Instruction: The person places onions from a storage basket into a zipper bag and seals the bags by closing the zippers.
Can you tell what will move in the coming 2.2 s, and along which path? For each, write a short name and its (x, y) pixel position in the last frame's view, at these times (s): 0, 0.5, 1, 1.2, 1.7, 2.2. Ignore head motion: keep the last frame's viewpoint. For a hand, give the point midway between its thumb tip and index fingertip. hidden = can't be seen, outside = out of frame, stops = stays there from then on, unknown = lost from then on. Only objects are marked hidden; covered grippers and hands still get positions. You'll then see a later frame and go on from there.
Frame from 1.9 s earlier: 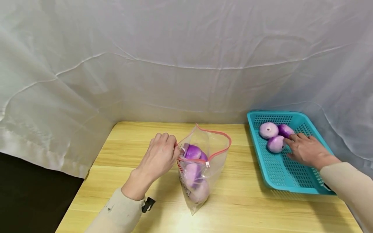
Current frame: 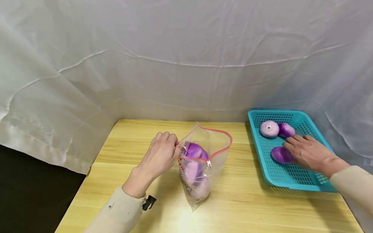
purple onion: (282, 155) (281, 157) (275, 156) (276, 155) (282, 149) (280, 137)
right hand: (289, 152) (287, 151) (278, 154) (279, 156) (285, 150) (283, 139)

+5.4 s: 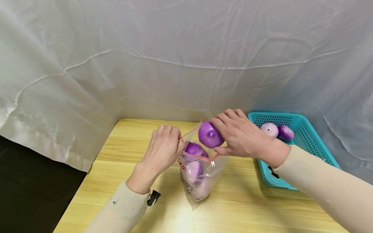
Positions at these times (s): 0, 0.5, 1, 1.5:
purple onion: (211, 135) (213, 141) (214, 163) (213, 167)
right hand: (213, 135) (214, 142) stops

